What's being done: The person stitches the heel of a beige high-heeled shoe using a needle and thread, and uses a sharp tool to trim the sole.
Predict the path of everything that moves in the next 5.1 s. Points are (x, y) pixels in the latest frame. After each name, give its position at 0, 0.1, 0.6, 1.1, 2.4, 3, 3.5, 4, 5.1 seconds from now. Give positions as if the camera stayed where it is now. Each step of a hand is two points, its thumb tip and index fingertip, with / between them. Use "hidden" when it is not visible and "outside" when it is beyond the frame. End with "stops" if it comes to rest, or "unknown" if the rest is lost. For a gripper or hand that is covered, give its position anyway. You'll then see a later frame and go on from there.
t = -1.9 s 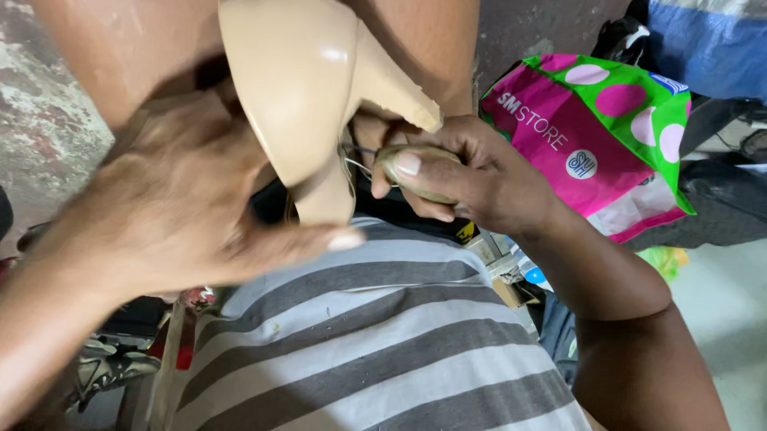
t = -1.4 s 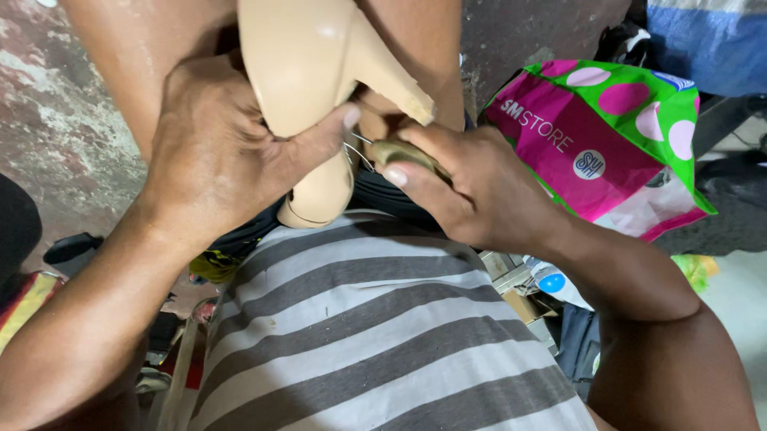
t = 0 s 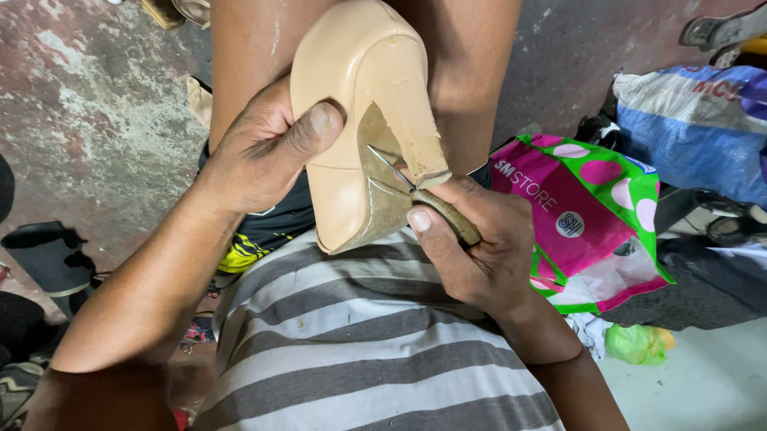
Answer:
beige high-heeled shoe: (357, 120) (358, 121) (359, 117) (366, 115) (373, 114) (376, 127) (365, 148) (367, 144) (362, 139)
wooden-handled stitching awl: (443, 212) (444, 213) (441, 203) (447, 199) (469, 164) (468, 178) (456, 191) (448, 203) (452, 177)
left hand: (327, 116)/(361, 79) (328, 116)/(361, 79) (335, 115)/(366, 85) (344, 116)/(371, 88) (352, 163)/(360, 115) (347, 161)/(350, 128) (337, 157)/(330, 150) (351, 156)/(340, 148) (343, 160)/(345, 147)
right hand: (416, 209)/(414, 180) (417, 209)/(413, 175) (418, 203)/(414, 169) (424, 196)/(420, 162) (440, 181)/(454, 185) (443, 190)/(441, 202) (435, 200)/(445, 229) (423, 206)/(443, 231) (431, 180)/(455, 221)

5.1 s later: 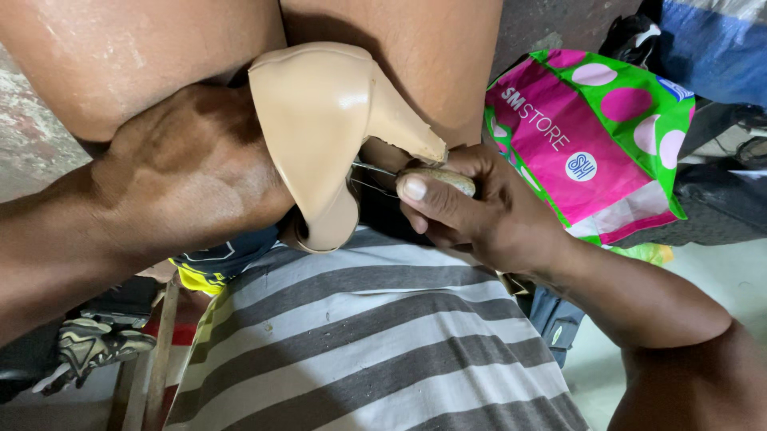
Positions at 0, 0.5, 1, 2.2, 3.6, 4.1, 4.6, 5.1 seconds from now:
beige high-heeled shoe: (321, 134) (315, 140) (326, 128) (339, 144) (294, 151) (293, 109) (300, 107) (313, 36)
wooden-handled stitching awl: (436, 181) (430, 187) (418, 193) (430, 199) hidden hidden hidden hidden
left hand: (300, 165)/(301, 145) (308, 182)/(318, 160) (281, 172)/(292, 147) (385, 162)/(363, 118) (221, 127)/(273, 49) (265, 113)/(295, 65) (239, 82)/(273, 28) (294, 73)/(320, 39)
right hand: (408, 191)/(442, 233) (403, 192)/(426, 237) (388, 201)/(410, 218) (432, 179)/(394, 211) unknown

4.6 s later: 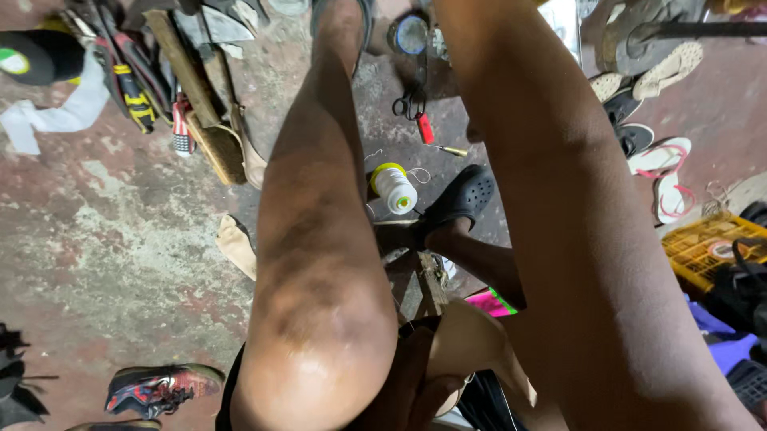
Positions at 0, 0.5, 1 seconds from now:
beige high-heeled shoe: (470, 353) (459, 308) (458, 297)
left hand: (446, 336)/(451, 307) (453, 327)/(455, 305) (444, 319)/(446, 302)
right hand: (412, 12)/(416, 16) (417, 97)/(422, 102) (460, 138)/(472, 120)

